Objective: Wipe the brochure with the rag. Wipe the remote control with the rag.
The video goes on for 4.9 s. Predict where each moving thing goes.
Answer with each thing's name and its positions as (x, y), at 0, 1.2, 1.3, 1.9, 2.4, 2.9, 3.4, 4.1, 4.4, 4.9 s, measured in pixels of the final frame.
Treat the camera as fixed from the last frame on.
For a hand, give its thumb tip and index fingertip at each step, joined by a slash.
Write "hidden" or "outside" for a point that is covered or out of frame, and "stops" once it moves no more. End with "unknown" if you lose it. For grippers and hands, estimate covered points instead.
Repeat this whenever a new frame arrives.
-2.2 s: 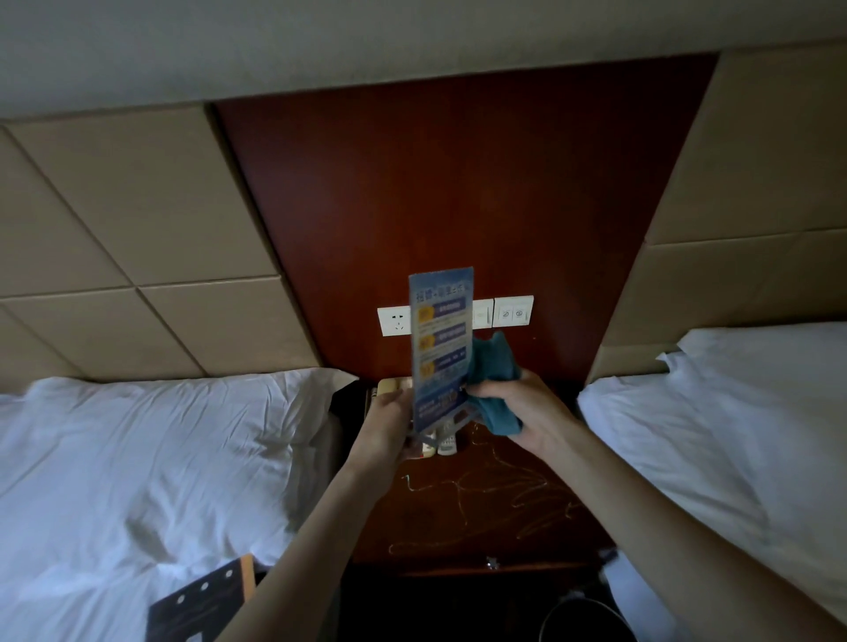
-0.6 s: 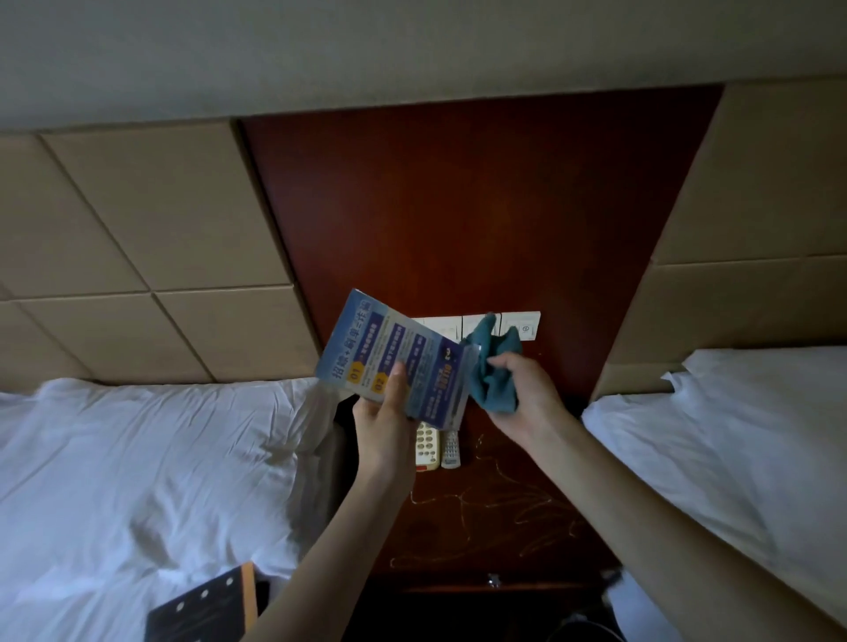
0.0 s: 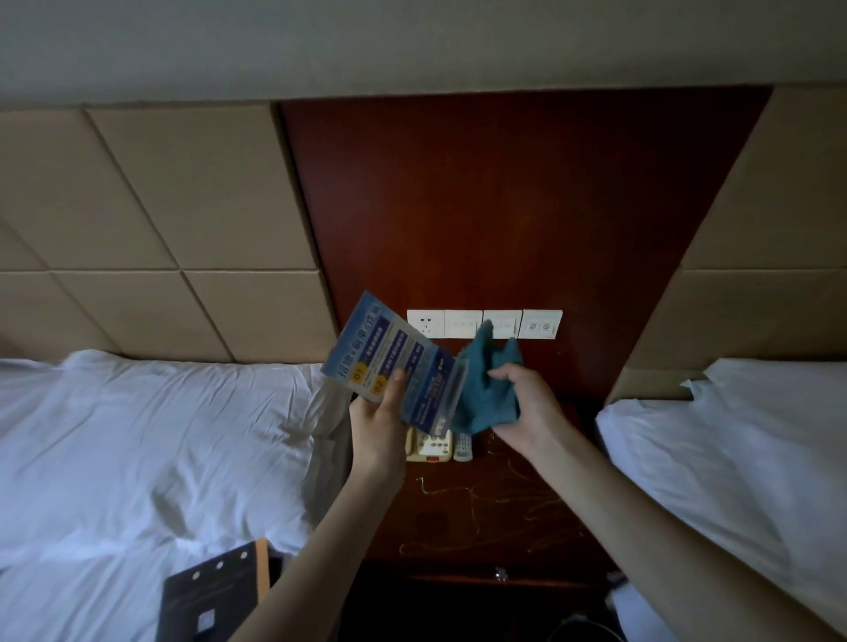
blue brochure in clear stand: (396, 364) (195, 612) stops
teal rag: (486, 381) (373, 513) (370, 515) (395, 503) (509, 496) (539, 477) (542, 482) (538, 461) (498, 429) (455, 454)
grey remote control: (463, 446) (463, 446) (463, 446) (463, 446) (463, 446) (463, 446) (473, 443) (491, 441) (494, 430) (455, 429)
left hand: (403, 372)/(411, 366) (173, 621)/(176, 631) (165, 616)/(169, 629) (265, 515)/(267, 511) (414, 493)/(417, 488) (461, 472)/(456, 445) (484, 473)/(471, 450) (484, 448)/(483, 436) (484, 438)/(498, 428) (448, 449)/(461, 441)
right hand: (482, 379)/(478, 364) (374, 504)/(373, 502) (370, 506)/(370, 503) (402, 492)/(397, 492) (517, 488)/(507, 488) (546, 469)/(539, 464) (547, 475)/(543, 471) (540, 454)/(534, 448) (494, 434)/(493, 419) (454, 463)/(448, 449)

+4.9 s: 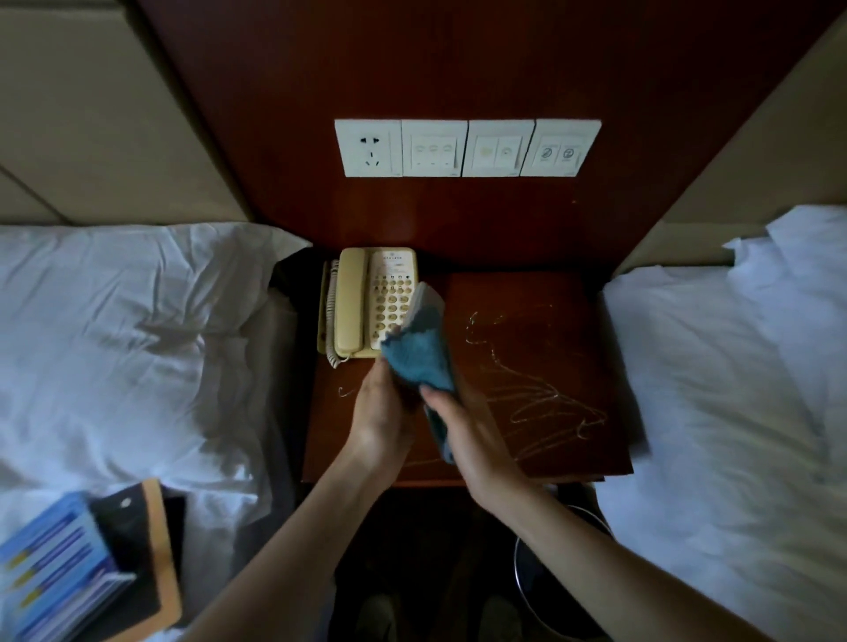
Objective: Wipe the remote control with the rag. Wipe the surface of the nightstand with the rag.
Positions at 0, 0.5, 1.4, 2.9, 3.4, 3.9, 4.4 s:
teal rag: (421, 367) (445, 349) (393, 427) (272, 480) (295, 472) (492, 454) (648, 448)
grey remote control: (420, 324) (411, 383) (384, 373) (84, 540) (74, 528) (67, 548) (67, 548)
left hand: (408, 357)/(430, 342) (389, 400)/(408, 355) (368, 412)/(378, 394) (33, 575)/(50, 567) (68, 532)/(77, 513) (347, 464)/(353, 450) (437, 457)/(442, 449)
right hand: (419, 384)/(408, 358) (448, 336)/(441, 327) (382, 411)/(371, 400) (272, 458)/(279, 452) (294, 451)/(300, 444) (496, 435)/(492, 430) (649, 436)/(650, 428)

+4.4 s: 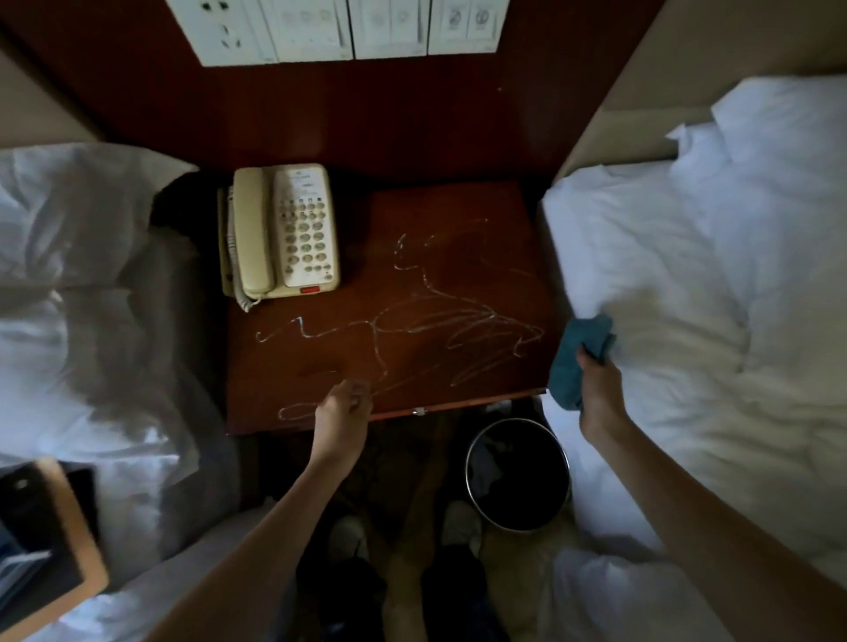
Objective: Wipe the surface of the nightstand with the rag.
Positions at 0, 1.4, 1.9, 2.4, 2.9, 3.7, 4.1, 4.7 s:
teal rag: (578, 359) (277, 408) (255, 337) (365, 319) (504, 320) (516, 266) (504, 342) (388, 253)
left hand: (362, 393)/(369, 384) (181, 462)/(185, 439) (195, 446)/(201, 428) (271, 397)/(253, 363) (332, 371)/(307, 343) stops
right hand: (578, 347)/(582, 339) (253, 457)/(246, 415) (225, 380)/(227, 347) (336, 352)/(345, 318) (470, 339)/(485, 311) (497, 290)/(509, 264) (470, 365)/(483, 338) (367, 286)/(365, 259)

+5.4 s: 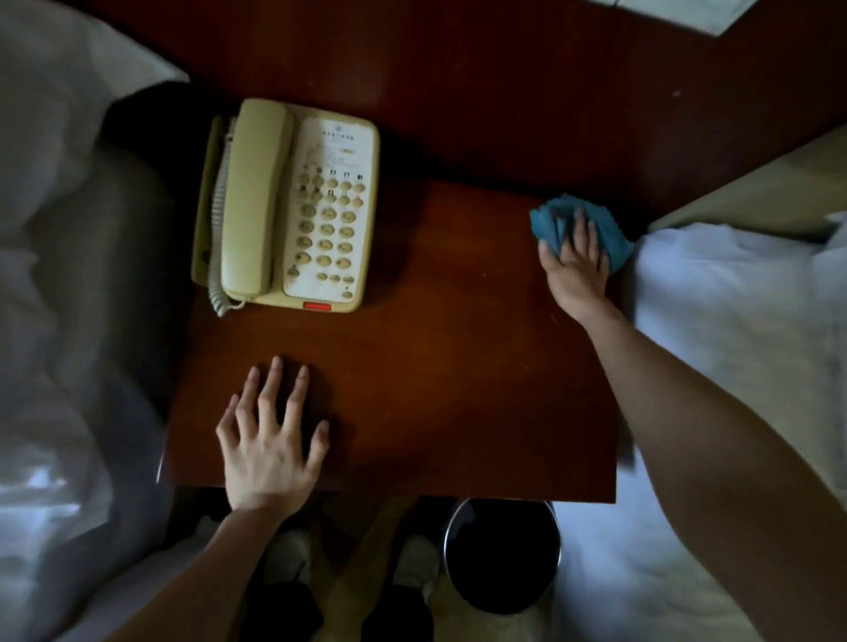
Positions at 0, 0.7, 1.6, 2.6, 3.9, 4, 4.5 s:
teal rag: (581, 234) (467, 283) (576, 255) (575, 377) (499, 573) (504, 547) (463, 496)
right hand: (541, 242)/(564, 213) (427, 323)/(429, 281) (537, 256)/(551, 243) (535, 405)/(547, 362) (514, 570)/(505, 558) (512, 544)/(503, 538) (435, 507)/(465, 493)

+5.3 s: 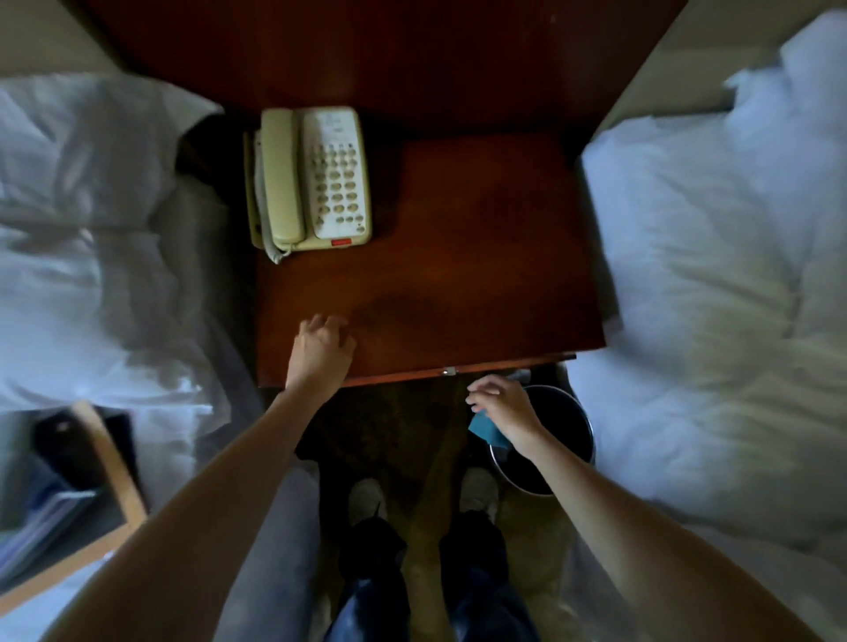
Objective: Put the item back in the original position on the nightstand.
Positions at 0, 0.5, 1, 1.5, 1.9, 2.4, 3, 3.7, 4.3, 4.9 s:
grey remote control: (13, 470) (13, 470) (13, 470) (6, 467) (87, 405) (320, 320) (410, 239) (400, 206) (385, 200) (389, 208)
left hand: (345, 333)/(340, 313) (217, 413)/(223, 396) outside (17, 494)/outside (52, 442)/(77, 436) (287, 357)/(290, 338) (317, 356)/(307, 312) (318, 367)/(308, 316) (303, 357)/(302, 315) (77, 481)/(70, 468)
right hand: (471, 396)/(467, 394) (353, 365)/(343, 366) (124, 452)/(100, 453) (76, 446)/(53, 448) (124, 388)/(120, 391) (318, 292)/(336, 291) (385, 214)/(410, 210) (378, 186)/(407, 171) (371, 236)/(388, 223) (218, 399)/(207, 400)

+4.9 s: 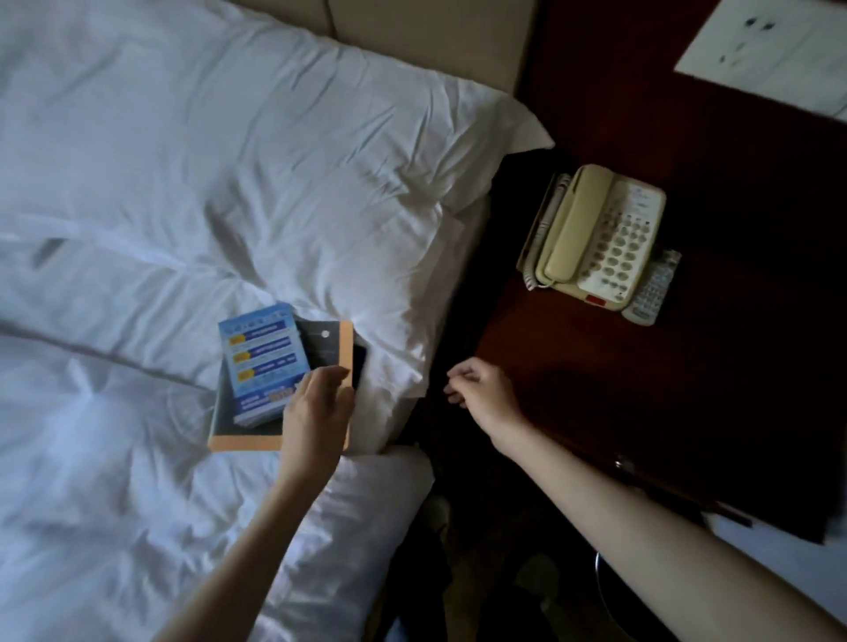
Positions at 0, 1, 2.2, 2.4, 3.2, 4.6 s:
blue brochure in clear stand: (266, 364) (283, 357) (790, 225) (809, 218) (774, 212) (796, 211)
left hand: (345, 390)/(345, 377) (261, 402)/(245, 388) (721, 231)/(721, 234) (743, 215)/(738, 225) (717, 208)/(704, 207) (414, 317)/(424, 314)
right hand: (456, 383)/(448, 379) (332, 386)/(333, 391) (807, 257)/(788, 247) (803, 252)/(793, 229) (744, 252)/(752, 227) (556, 337)/(545, 335)

